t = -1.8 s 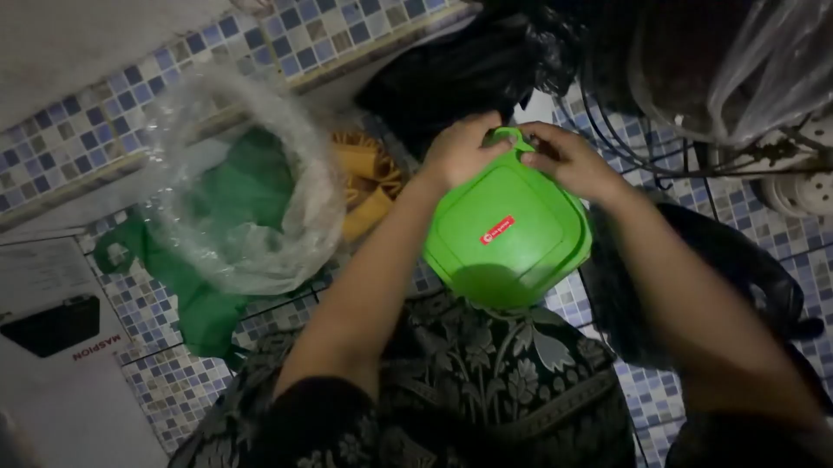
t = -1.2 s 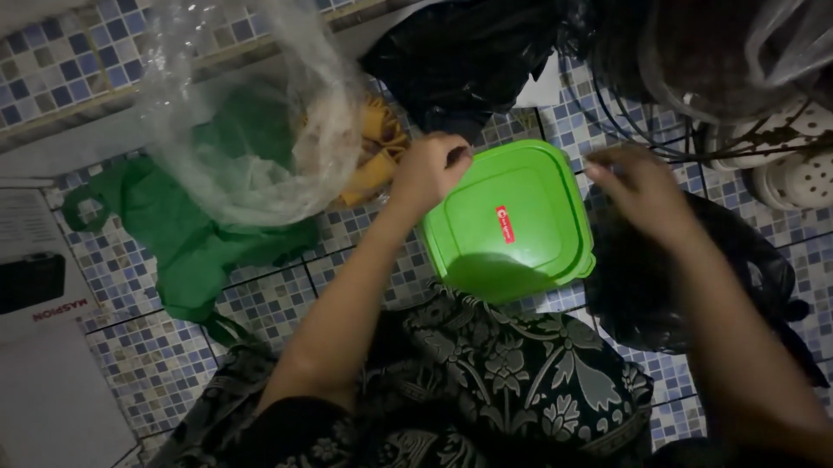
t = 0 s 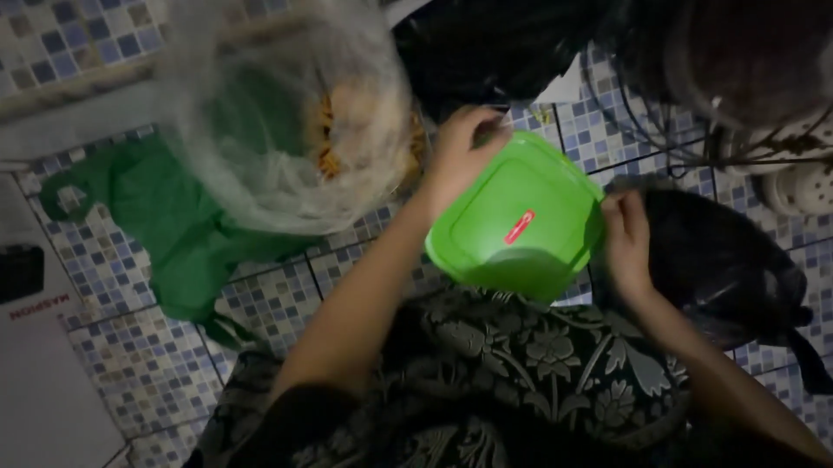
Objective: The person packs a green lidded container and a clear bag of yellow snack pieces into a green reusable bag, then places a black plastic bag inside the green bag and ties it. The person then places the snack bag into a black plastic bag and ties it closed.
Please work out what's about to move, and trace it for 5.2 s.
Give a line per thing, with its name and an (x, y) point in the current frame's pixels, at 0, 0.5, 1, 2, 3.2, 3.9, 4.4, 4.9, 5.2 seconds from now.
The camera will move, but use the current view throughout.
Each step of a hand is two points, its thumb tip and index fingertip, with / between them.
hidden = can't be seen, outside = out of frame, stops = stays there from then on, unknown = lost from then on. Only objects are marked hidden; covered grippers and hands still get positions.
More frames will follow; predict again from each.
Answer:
green lidded container: (518, 218) (510, 252) (508, 244) (506, 227) (541, 228) (574, 189) (519, 231) stops
clear bag of yellow snacks: (341, 130) (341, 130) (341, 130) (341, 130) (341, 130) (341, 130) (341, 130) (338, 159) (319, 162)
left hand: (509, 138)/(506, 128) (506, 183)/(497, 174) (507, 175)/(495, 172) (498, 155)/(493, 156) (499, 198)/(486, 144) (469, 247)/(484, 215) (131, 158)/(99, 115) (199, 128)/(214, 129) (133, 133)/(115, 143)
right hand: (610, 204)/(605, 207) (555, 210)/(557, 213) (555, 209)/(559, 217) (538, 179)/(546, 185) (591, 183)/(577, 157) (638, 148)/(664, 153) (450, 161)/(459, 119) (313, 110)/(317, 72) (360, 85)/(345, 38)

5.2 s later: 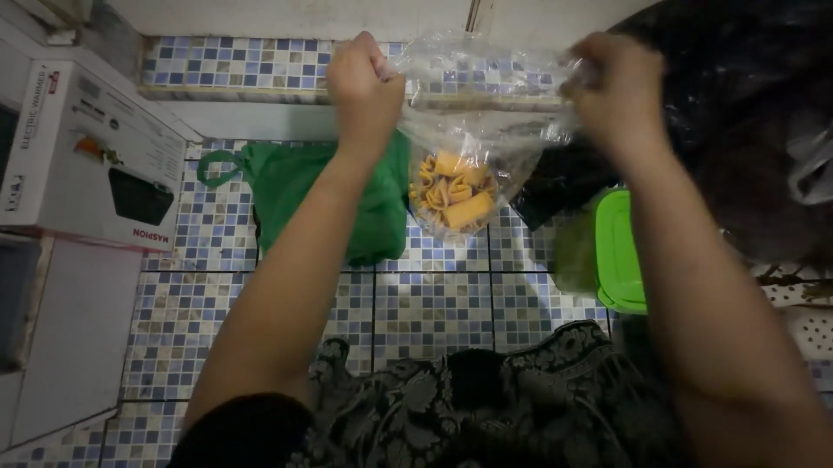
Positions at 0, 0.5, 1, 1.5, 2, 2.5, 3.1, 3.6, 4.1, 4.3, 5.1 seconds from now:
clear bag of yellow snacks: (462, 162) (464, 162) (465, 172) (469, 167) (481, 169) (481, 171) (496, 156) (482, 189) (467, 171) (481, 175) (473, 225)
left hand: (387, 74)/(380, 71) (374, 33)/(381, 21) (403, 66)/(398, 66) (382, 23)/(387, 13) (462, 18)/(462, 28) outside (393, 156)/(378, 72) (517, 200)/(467, 119) (505, 167)/(493, 137) (491, 162)/(483, 144) (504, 217)/(496, 181)
right hand: (568, 93)/(576, 60) (615, 76)/(613, 84) (637, 32)/(618, 24) (668, 27)/(680, 21) (655, 37)/(685, 42) (705, 60)/(715, 35) (770, 42)/outside (487, 165)/(512, 113) (476, 148)/(485, 115) (541, 109)/(544, 57) (549, 88)/(523, 84)

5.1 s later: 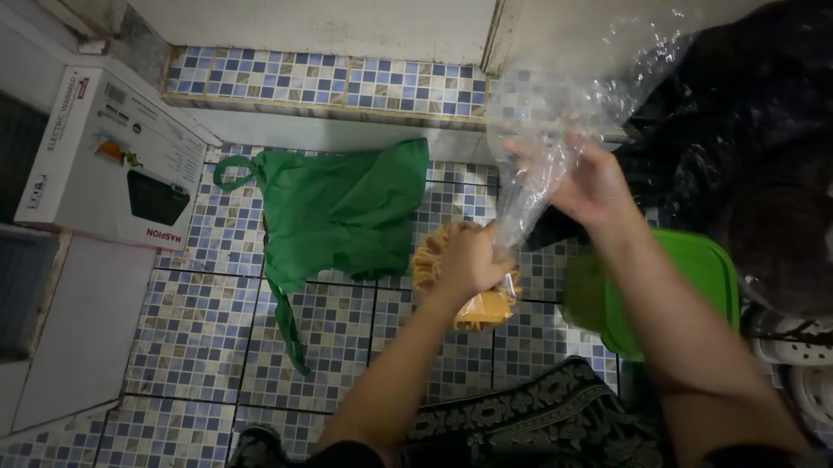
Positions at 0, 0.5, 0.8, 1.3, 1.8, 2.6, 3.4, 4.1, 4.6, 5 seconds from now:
clear bag of yellow snacks: (479, 260) (452, 256) (479, 249) (519, 243) (457, 206) (535, 152) (574, 267) (525, 284) (539, 289) (520, 292)
left hand: (512, 260)/(506, 221) (468, 239)/(468, 228) (512, 259)/(512, 250) (479, 212)/(482, 205) (463, 177)/(499, 160) (531, 212)/(528, 194) (585, 241)/(584, 229) (540, 249)/(561, 246) (555, 253)/(587, 229) (535, 248)/(569, 217)
right hand: (571, 136)/(543, 128) (811, 113)/(727, 103) (538, 191)/(529, 146) (623, 104)/(595, 113) (597, 161)/(584, 173) (614, 154)/(643, 118) (648, 160)/(593, 115) (545, 179)/(526, 190) (529, 209)/(525, 196) (529, 220)/(511, 208)

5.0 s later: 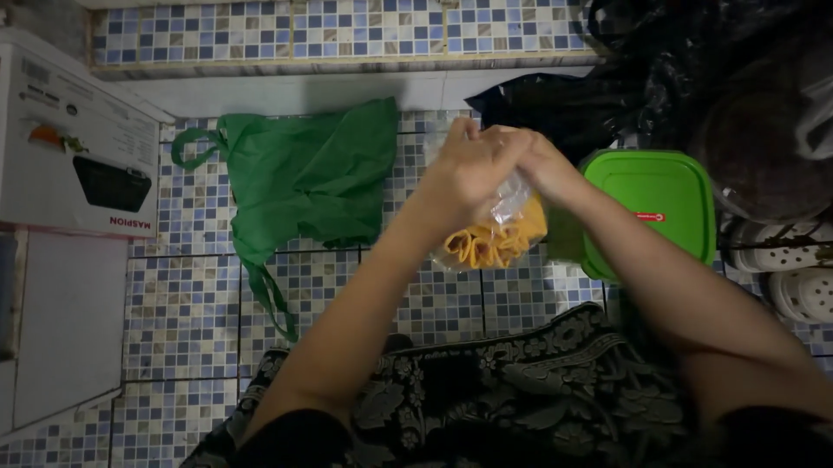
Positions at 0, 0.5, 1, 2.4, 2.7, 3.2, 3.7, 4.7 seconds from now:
clear bag of yellow snacks: (495, 224) (497, 248) (472, 250) (501, 221) (507, 220) (494, 204) (501, 205) (482, 210)
left hand: (501, 173)/(528, 131) (510, 210)/(528, 155) (495, 204)/(493, 138) (482, 198)/(484, 132) (489, 190)/(491, 153) (485, 174)/(474, 137) (491, 168)/(495, 120) (507, 163)/(503, 141)
right hand: (498, 152)/(479, 143) (524, 220)/(493, 192) (474, 211)/(465, 198) (507, 205)/(492, 188) (511, 192)/(506, 172) (499, 184)/(489, 156) (520, 158)/(529, 117) (524, 159)/(523, 112)

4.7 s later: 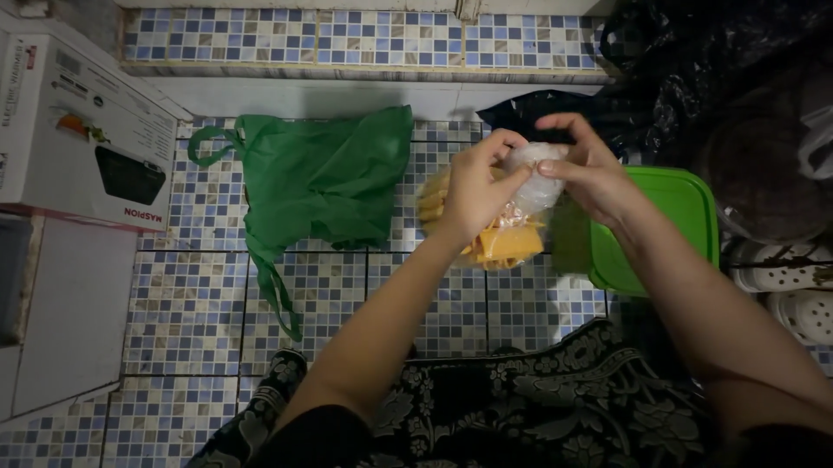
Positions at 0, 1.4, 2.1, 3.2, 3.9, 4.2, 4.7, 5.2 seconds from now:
clear bag of yellow snacks: (500, 218) (508, 196) (524, 200) (514, 188) (495, 200) (466, 219) (490, 184) (483, 201)
left hand: (527, 174)/(524, 152) (531, 202)/(502, 183) (539, 179)/(525, 192) (526, 173)/(526, 176) (501, 216)/(480, 180) (492, 211)/(475, 210) (513, 236)/(499, 238) (441, 157)/(436, 141)
right hand: (544, 170)/(545, 125) (528, 169)/(522, 134) (542, 153)/(542, 141) (522, 196)/(530, 143) (505, 212)/(478, 168) (483, 230)/(469, 187) (498, 219)/(490, 184) (502, 178)/(510, 143)

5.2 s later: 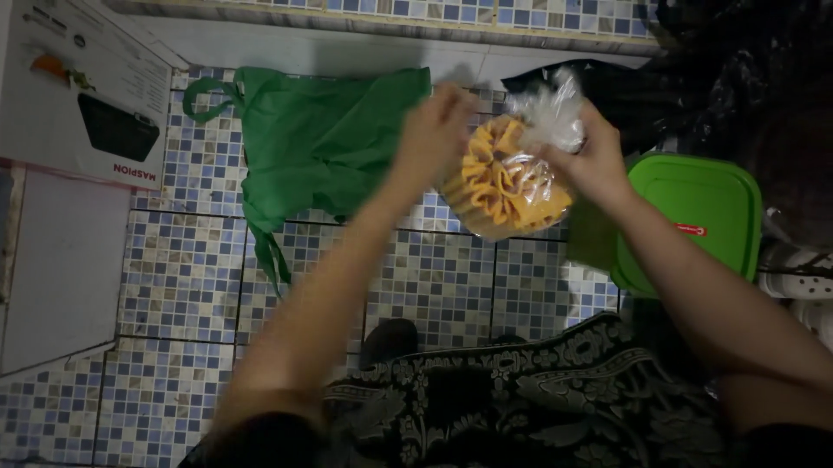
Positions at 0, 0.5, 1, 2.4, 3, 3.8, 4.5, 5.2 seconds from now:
green lidded container: (679, 227) (679, 227) (679, 227) (679, 227) (679, 227) (679, 227) (664, 247) outside
clear bag of yellow snacks: (513, 172) (523, 158) (493, 149) hidden hidden (569, 208) stops
green reusable bag: (328, 143) (328, 143) (340, 158) (650, 272) (629, 298) (584, 378) (541, 322) (564, 325)
left hand: (476, 119)/(471, 101) (352, 197)/(389, 155) (338, 89)/(344, 69) (696, 240)/(734, 212) (472, 268)/(508, 271) (452, 297)/(585, 211) (426, 297)/(515, 198) (511, 308)/(578, 197)
right hand: (538, 148)/(552, 109) (554, 126)/(579, 105) (508, 154)/(534, 110) unknown

